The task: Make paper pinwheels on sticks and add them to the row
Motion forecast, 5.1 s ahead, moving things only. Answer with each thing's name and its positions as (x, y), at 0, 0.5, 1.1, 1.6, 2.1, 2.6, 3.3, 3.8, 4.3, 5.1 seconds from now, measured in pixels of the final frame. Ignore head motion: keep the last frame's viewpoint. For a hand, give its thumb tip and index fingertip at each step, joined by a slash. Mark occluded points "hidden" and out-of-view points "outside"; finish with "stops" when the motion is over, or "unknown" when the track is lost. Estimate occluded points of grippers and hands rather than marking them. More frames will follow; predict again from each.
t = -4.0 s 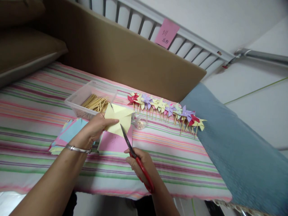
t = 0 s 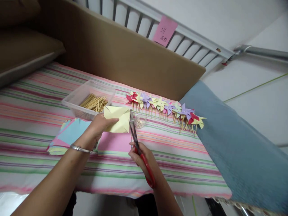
yellow pinwheel paper: (117, 119) (116, 120) (116, 121) (117, 121) (116, 121) (113, 115) (117, 114) (123, 118) (127, 122) (131, 125)
red-handled scissors: (141, 154) (137, 158) (136, 158) (137, 158) (136, 158) (165, 156) (166, 151) stops
left hand: (121, 120)/(119, 113) (119, 122)/(119, 115) (119, 123)/(120, 117) (119, 124)/(120, 116) (119, 123)/(119, 116) (115, 117)/(114, 110) (117, 114)/(121, 109) (121, 119)/(126, 115) (127, 124)/(128, 121) (132, 127)/(132, 124)
right hand: (130, 154)/(129, 145) (127, 159)/(126, 153) (126, 159)/(125, 154) (126, 159)/(125, 156) (126, 159)/(125, 156) (158, 153)/(157, 146) (136, 139)/(132, 133) (127, 132)/(121, 129) (127, 133)/(125, 133) (133, 130)/(133, 131)

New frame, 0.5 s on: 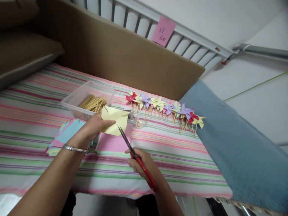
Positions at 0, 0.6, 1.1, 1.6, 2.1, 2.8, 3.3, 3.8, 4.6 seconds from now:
yellow pinwheel paper: (115, 121) (116, 122) (116, 122) (116, 121) (112, 115) (116, 115) (122, 119) (127, 123) (130, 126)
red-handled scissors: (137, 158) (136, 158) (136, 158) (136, 159) (165, 156) (165, 151) stops
left hand: (118, 122)/(118, 116) (118, 124)/(119, 117) (118, 124)/(119, 117) (118, 124)/(119, 117) (114, 117)/(113, 111) (116, 115)/(120, 109) (121, 120)/(125, 116) (127, 125)/(128, 122) (131, 128)/(131, 124)
right hand: (127, 160)/(125, 154) (125, 159)/(124, 155) (125, 160)/(124, 156) (125, 160)/(125, 156) (157, 153)/(157, 146) (135, 139)/(132, 133) (127, 133)/(120, 129) (127, 134)/(125, 134) (133, 130)/(133, 132)

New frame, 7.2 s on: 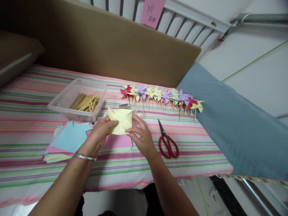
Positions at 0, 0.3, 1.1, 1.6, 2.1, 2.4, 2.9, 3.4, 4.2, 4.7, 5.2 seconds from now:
yellow pinwheel paper: (120, 121) (124, 123) (128, 126) (124, 124) (121, 122) (122, 122) (126, 125) (129, 127) (133, 136) (133, 139) (132, 133)
left hand: (121, 122)/(120, 121) (125, 124)/(124, 122) (130, 128)/(129, 127) (125, 124)/(124, 123) (123, 122)/(121, 123) (123, 123)/(122, 123) (128, 126)/(127, 126) (131, 129)/(129, 129) (132, 139)/(132, 140) (133, 141)/(132, 142) (131, 131)/(126, 118)
right hand: (128, 132)/(125, 132) (129, 130)/(128, 130) (130, 129)/(131, 130) (134, 129)/(132, 127) (133, 132)/(128, 130) (131, 133)/(128, 133) (130, 132)/(129, 132) (131, 131)/(132, 132) (134, 136)/(134, 121) (134, 140)/(131, 125) (133, 134)/(134, 120)

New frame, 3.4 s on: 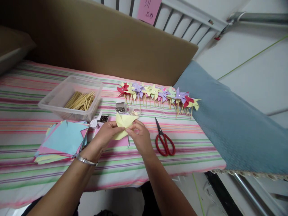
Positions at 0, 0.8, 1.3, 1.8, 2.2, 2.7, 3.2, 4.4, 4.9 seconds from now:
yellow pinwheel paper: (125, 125) (129, 135) (129, 138) (129, 131) (128, 127) (122, 124) (116, 121) (121, 128) (121, 130)
left hand: (127, 128)/(125, 128) (128, 138)/(128, 139) (129, 140)/(128, 141) (128, 130)/(122, 117) (129, 126)/(128, 125) (124, 123)/(123, 122) (116, 119)/(115, 119) (124, 129)/(124, 129) (125, 130)/(122, 133)
right hand: (127, 129)/(128, 131) (130, 135)/(130, 119) (130, 139)/(127, 123) (129, 132)/(130, 119) (129, 127)/(135, 115) (129, 126)/(134, 115) (130, 134)/(123, 124) (126, 130)/(125, 131) (127, 130)/(127, 131)

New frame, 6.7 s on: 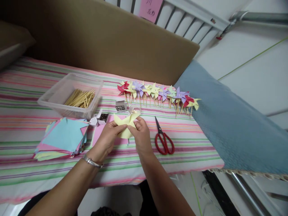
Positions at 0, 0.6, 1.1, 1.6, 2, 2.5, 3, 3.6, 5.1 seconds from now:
yellow pinwheel paper: (126, 125) (120, 122) (114, 119) (115, 121) (116, 122) (122, 125) (122, 126) (123, 127) (125, 125)
left hand: (129, 124)/(129, 122) (122, 122)/(120, 120) (115, 119)/(111, 120) (117, 121)/(115, 119) (119, 121)/(117, 120) (124, 126)/(125, 122) (125, 127)/(125, 125) (126, 128)/(125, 128) (127, 127)/(126, 123)
right hand: (128, 125)/(133, 116) (129, 125)/(132, 115) (126, 131)/(121, 125) (128, 130)/(122, 128) (124, 132)/(121, 132) (126, 128)/(126, 130) (127, 128)/(126, 129) (127, 129)/(127, 130) (125, 128)/(126, 129)

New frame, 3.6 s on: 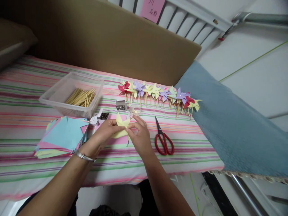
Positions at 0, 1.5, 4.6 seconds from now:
yellow pinwheel paper: (123, 126) (125, 125) (96, 107)
left hand: (126, 127)/(125, 128) (127, 126)/(126, 123) (96, 106)/(97, 104)

